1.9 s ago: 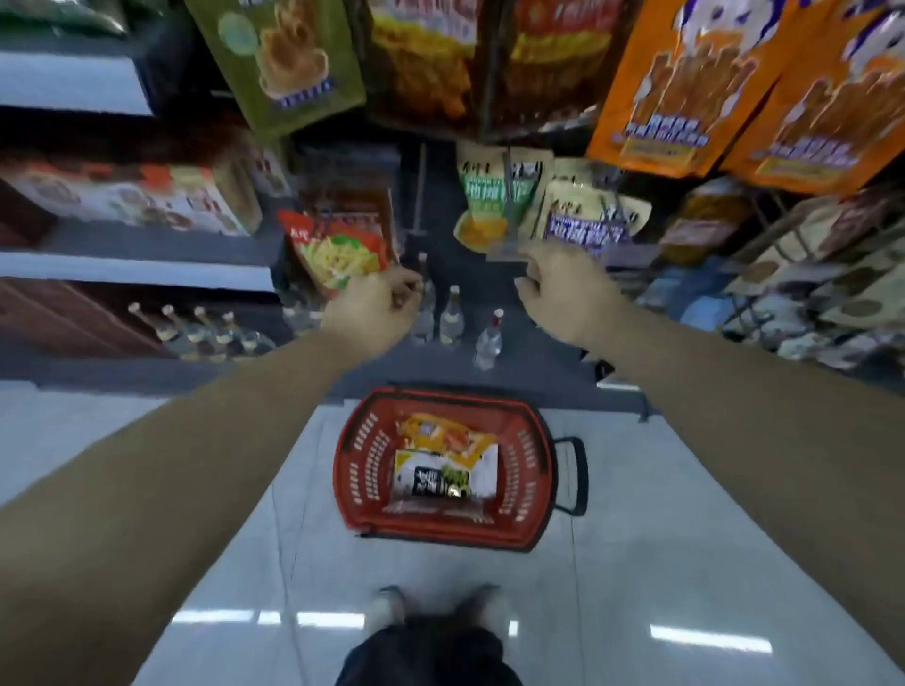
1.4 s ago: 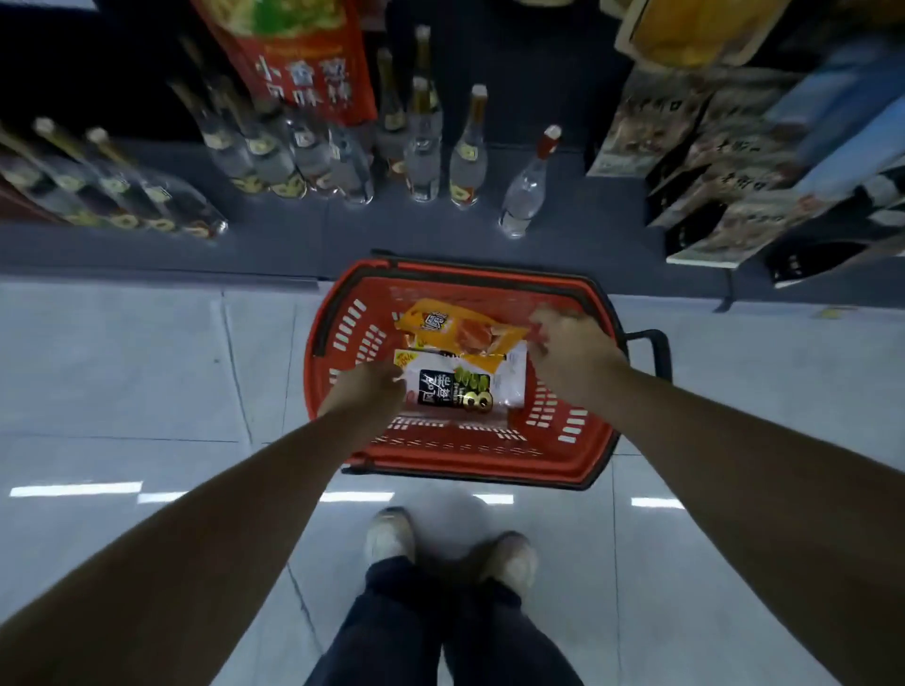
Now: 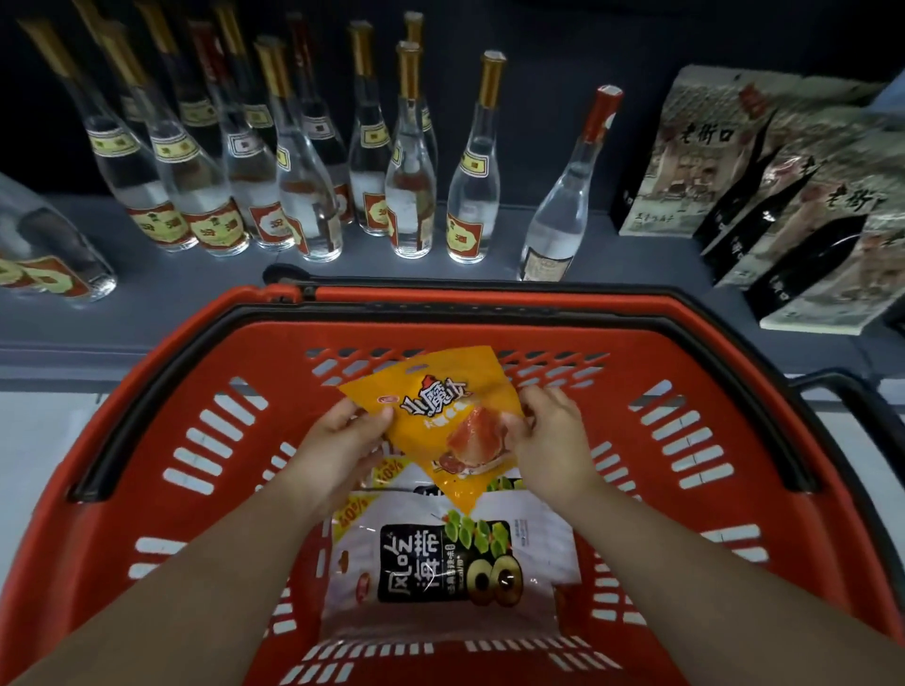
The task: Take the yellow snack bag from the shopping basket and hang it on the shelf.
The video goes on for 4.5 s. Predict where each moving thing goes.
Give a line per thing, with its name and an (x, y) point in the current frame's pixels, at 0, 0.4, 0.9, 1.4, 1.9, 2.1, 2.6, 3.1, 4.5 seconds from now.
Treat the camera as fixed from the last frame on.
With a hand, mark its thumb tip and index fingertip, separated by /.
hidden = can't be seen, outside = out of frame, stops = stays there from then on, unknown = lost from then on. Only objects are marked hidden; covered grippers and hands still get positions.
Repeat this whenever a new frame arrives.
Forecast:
yellow snack bag: (445, 421) (487, 366) hidden hidden hidden hidden hidden hidden hidden
left hand: (394, 415)/(397, 409) (417, 353)/(424, 346) unknown
right hand: (505, 413)/(508, 421) (561, 373)/(538, 369) unknown

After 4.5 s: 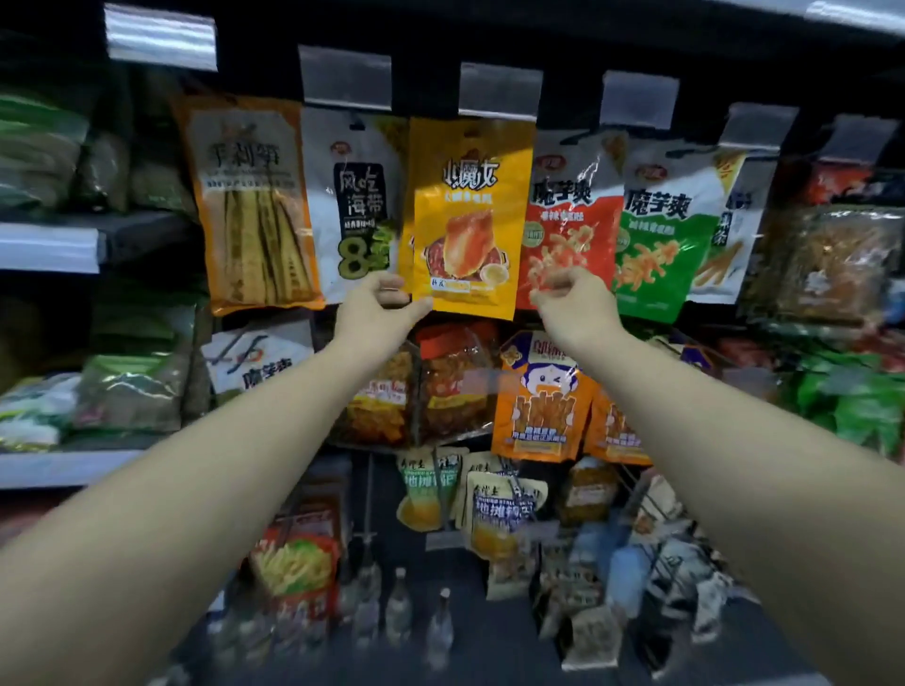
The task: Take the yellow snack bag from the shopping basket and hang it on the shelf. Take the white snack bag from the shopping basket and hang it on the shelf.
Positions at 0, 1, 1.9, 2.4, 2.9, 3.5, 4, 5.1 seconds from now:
left hand: (431, 293)/(405, 279) outside outside outside outside outside outside outside
right hand: (534, 285)/(542, 277) (452, 676)/(458, 668) outside outside outside outside outside outside

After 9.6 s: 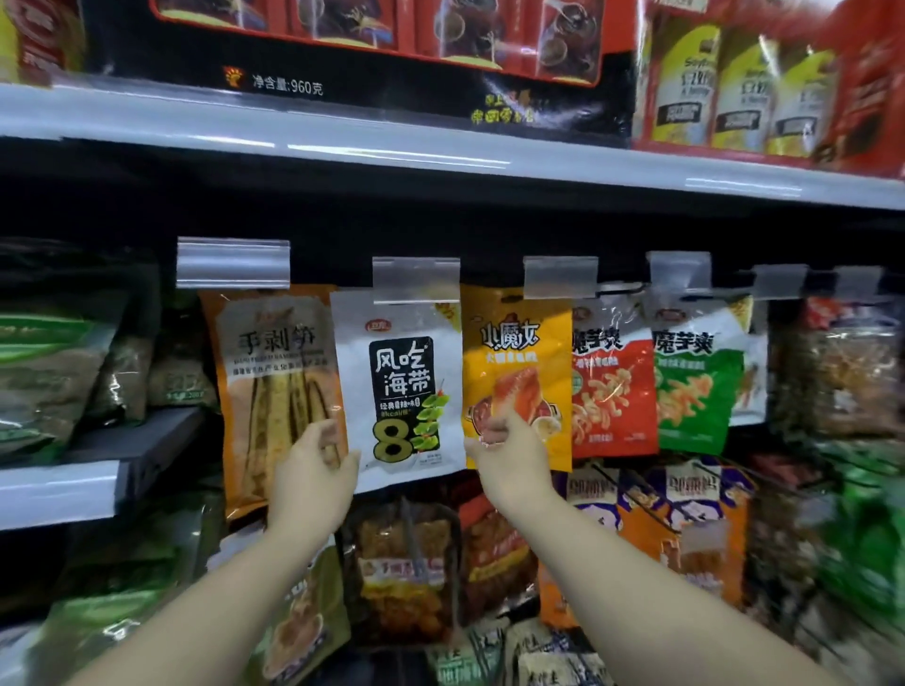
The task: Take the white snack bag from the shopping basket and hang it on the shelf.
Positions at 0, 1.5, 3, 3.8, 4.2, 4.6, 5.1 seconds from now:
left hand: (360, 442)/(339, 415) outside outside outside outside outside outside
right hand: (467, 434)/(481, 423) outside outside outside outside outside outside/(535, 684)

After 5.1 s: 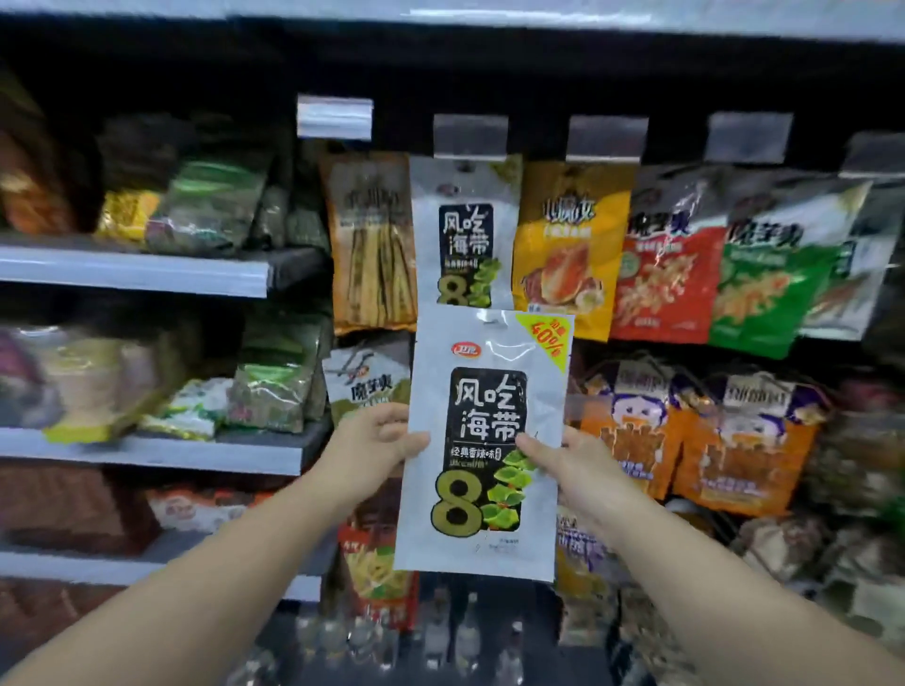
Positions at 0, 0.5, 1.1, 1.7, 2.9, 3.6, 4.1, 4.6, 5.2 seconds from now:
white seaweed snack bag: (484, 441) (460, 316) (454, 253) (460, 243) (462, 252) (464, 252) (465, 245) (461, 245) (461, 232)
left hand: (429, 436)/(430, 424) (415, 304)/(417, 297) (415, 250)/(417, 241) (416, 250)/(417, 240) (424, 247)/(415, 196) (434, 238)/(424, 176) (437, 236)/(423, 183) (427, 249)/(412, 191) (429, 409)/(432, 381)
right hand: (513, 434)/(511, 433) (497, 303)/(492, 301) (491, 244)/(490, 243) (491, 239)/(489, 232) (496, 241)/(491, 237) (498, 237)/(494, 230) (492, 236)/(491, 232) (489, 246)/(503, 252) (517, 385)/(524, 382)

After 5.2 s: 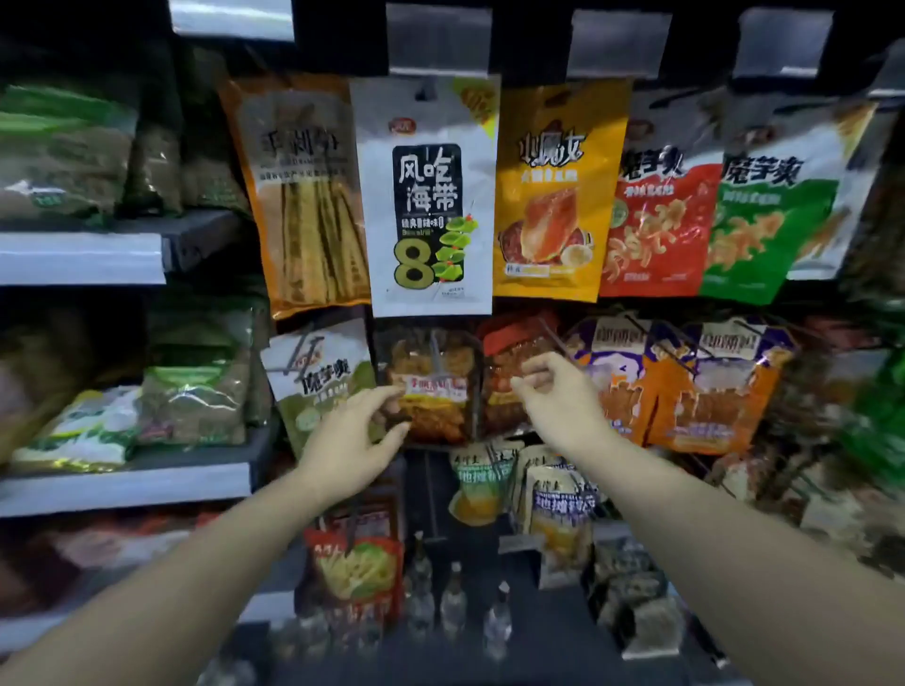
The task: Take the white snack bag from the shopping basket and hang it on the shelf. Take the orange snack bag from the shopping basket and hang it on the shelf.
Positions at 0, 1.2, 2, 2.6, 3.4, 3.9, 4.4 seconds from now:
orange bamboo shoot snack bag: hidden outside outside outside outside outside (465, 522)
left hand: (410, 420)/(409, 383) outside outside outside outside outside (422, 553)/(437, 562)
right hand: (511, 378)/(519, 374) outside outside outside outside outside (507, 537)/(500, 542)

